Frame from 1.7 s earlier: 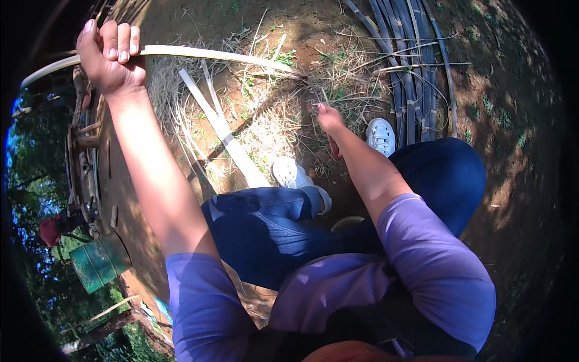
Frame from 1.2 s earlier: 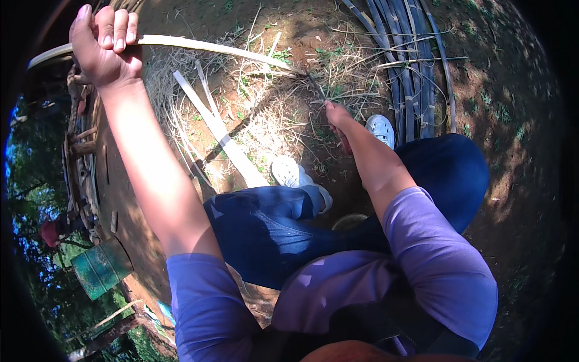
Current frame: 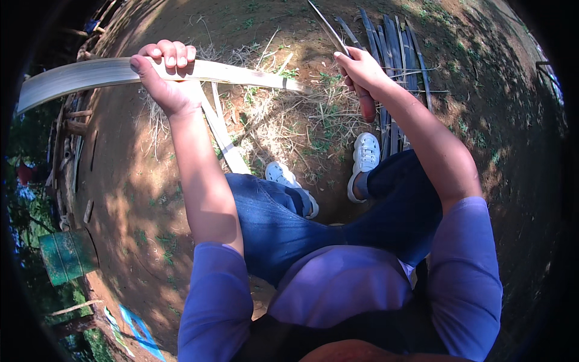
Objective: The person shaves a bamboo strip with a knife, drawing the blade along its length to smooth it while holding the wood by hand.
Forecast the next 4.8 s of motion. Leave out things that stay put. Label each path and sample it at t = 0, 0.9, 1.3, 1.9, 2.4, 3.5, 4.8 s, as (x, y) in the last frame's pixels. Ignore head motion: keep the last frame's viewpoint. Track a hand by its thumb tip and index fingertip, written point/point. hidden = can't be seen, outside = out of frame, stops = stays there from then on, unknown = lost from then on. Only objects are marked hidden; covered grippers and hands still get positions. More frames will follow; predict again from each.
dark-skinned bamboo strip: (167, 70) (196, 66) (239, 51) (254, 56) (207, 58) (181, 90) (226, 95)
long knife with wooden handle: (340, 45) (307, 90) (296, 86) (299, 76) (317, 86) (341, 98) (263, 111)
left hand: (129, 64)/(161, 54) (111, 62)/(156, 41) (172, 2)/(191, 6) outside (140, 13)/(149, 9) (81, 205)/(86, 90) (159, 213)/(148, 170)
right hand: (336, 55)/(339, 63) (317, 115)/(312, 104) (313, 129)/(301, 105) (317, 118)/(307, 99) (328, 116)/(324, 107) (337, 114)/(350, 122) (313, 156)/(326, 144)

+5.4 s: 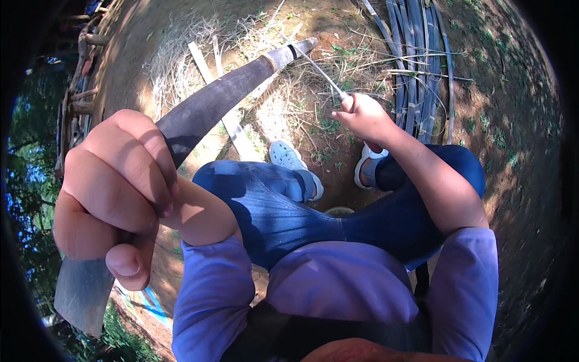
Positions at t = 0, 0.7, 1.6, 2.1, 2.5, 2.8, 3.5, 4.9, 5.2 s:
dark-skinned bamboo strip: (199, 112) (193, 108) (188, 104) (167, 98) (178, 97) (169, 99) (167, 104) (192, 106) (193, 121)
long knife with wooden handle: (330, 81) (225, 131) (222, 136) (346, 87) (221, 134) (296, 81) (360, 88) (346, 101) (236, 123)
left hand: (134, 271)/(120, 232) (107, 238)/(119, 228) (74, 213)/(103, 230) (57, 168)/(88, 186) (55, 175)/(87, 188) (52, 170)/(85, 182) (64, 187)/(89, 194) (105, 235)/(108, 214) (126, 265)/(117, 227)
right hand: (338, 112)/(350, 113) (286, 174)/(304, 157) (289, 183)/(303, 165) (344, 117)/(357, 126) (284, 181)/(302, 166) (320, 125)/(331, 120) (354, 112)/(366, 121) (345, 128)/(354, 136) (292, 162)/(308, 149)

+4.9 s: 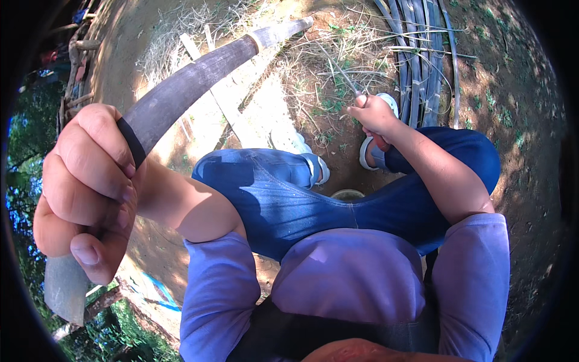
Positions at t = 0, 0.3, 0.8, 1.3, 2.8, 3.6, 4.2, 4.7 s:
dark-skinned bamboo strip: (176, 92) (179, 109) (176, 82) (178, 75) (177, 81) (175, 117) (173, 105) (177, 85)
long knife with wooden handle: (348, 81) (231, 108) (322, 65) (358, 90) (307, 70) (227, 117) (234, 105) (285, 65)
left hand: (92, 246)/(97, 221) (116, 277)/(107, 233) (68, 242)/(86, 221) (35, 208)/(69, 208) (59, 239)/(91, 222) (97, 272)/(104, 236) (95, 263)/(94, 225) (79, 254)/(85, 216)
right hand: (349, 109)/(358, 116) (295, 146)/(311, 132) (326, 105)/(341, 109) (350, 102)/(358, 111) (319, 113)/(333, 113) (295, 143)/(304, 137) (297, 138)/(307, 128) (308, 116)/(325, 110)

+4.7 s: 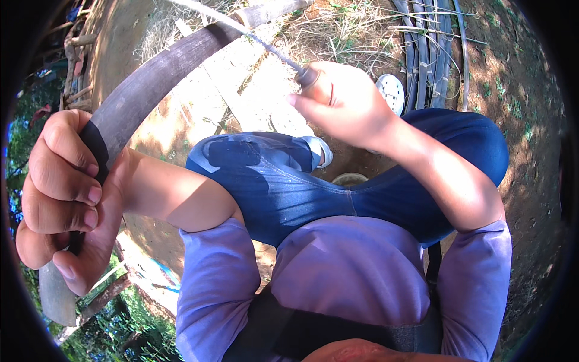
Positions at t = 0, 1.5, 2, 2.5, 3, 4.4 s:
dark-skinned bamboo strip: (145, 87) (134, 85) (134, 94) (128, 108) (139, 94) (204, 149)
long knife with wooden handle: (270, 47) (331, 40) (254, 58) (222, 98) (267, 51) (332, 89)
left hand: (68, 268)/(74, 229) (28, 224)/(52, 210) (28, 221)/(55, 211) (31, 230)/(59, 219) (51, 260)/(68, 231) (161, 258)/(170, 185)
right hand: (298, 101)/(318, 93) (337, 77)/(347, 83) (316, 100)/(320, 96) (289, 125)/(304, 114) (301, 104)/(316, 96) (338, 115)/(349, 118)

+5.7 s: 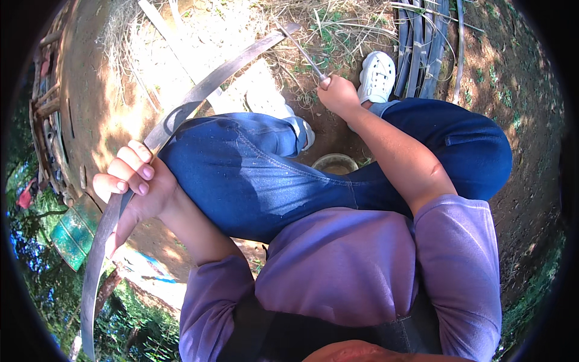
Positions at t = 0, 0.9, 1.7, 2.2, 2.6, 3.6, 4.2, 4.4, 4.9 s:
dark-skinned bamboo strip: (158, 138) (158, 142) (168, 145) (166, 143) (160, 144) (158, 134) (157, 136) (158, 140) (164, 134)
long knife with wooden handle: (310, 62) (306, 59) (318, 52) (325, 50) (252, 55) (274, 50) (293, 52) (244, 55) (262, 51)
left hand: (117, 260)/(124, 192) (124, 269)/(128, 196) (135, 278)/(136, 203) (134, 276)/(135, 201) (129, 273)/(129, 198) (117, 264)/(118, 181) (116, 262)/(118, 182) (121, 270)/(120, 190) (121, 268)/(124, 182)
right hand: (321, 85)/(326, 86) (315, 81)/(318, 85) (320, 72)/(324, 79) (330, 65)/(333, 74) (281, 72)/(287, 69) (281, 72)/(284, 66) (297, 68)/(301, 70) (277, 76)/(281, 71) (274, 76)/(278, 72)

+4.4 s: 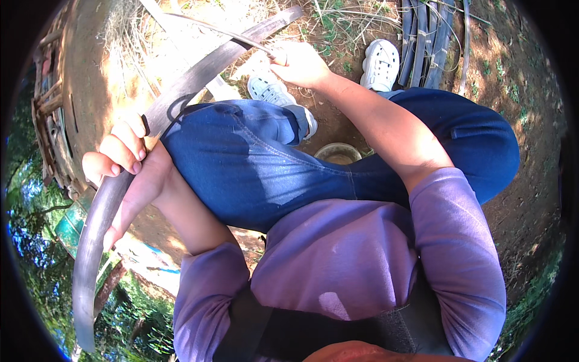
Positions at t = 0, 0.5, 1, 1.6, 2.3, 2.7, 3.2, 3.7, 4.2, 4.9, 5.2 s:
dark-skinned bamboo strip: (154, 123) (160, 116) (153, 117) (102, 82) (127, 42) (125, 33) outside outside hidden (494, 9) (503, 17)
long knife with wooden handle: (246, 40) (265, 35) (325, 38) outside outside outside outside outside hidden (521, 39) (526, 46)
left hand: (114, 256)/(113, 174) (114, 254)/(118, 166) (110, 242)/(113, 160) (64, 167)/(69, 114) (64, 111)/(82, 61) (65, 83)/(104, 19) outside outside (129, 15)/outside (103, 29)/(128, 25) (132, 9)/outside
right hand: (280, 61)/(285, 57) (276, 61)/(282, 57) (329, 57)/(331, 66) outside (341, 27)/(369, 7) (341, 25)/(372, 8) (358, 6)/(398, 1) (364, 5)/(398, 0) outside (503, 32)/(504, 36) (509, 36)/(507, 39)

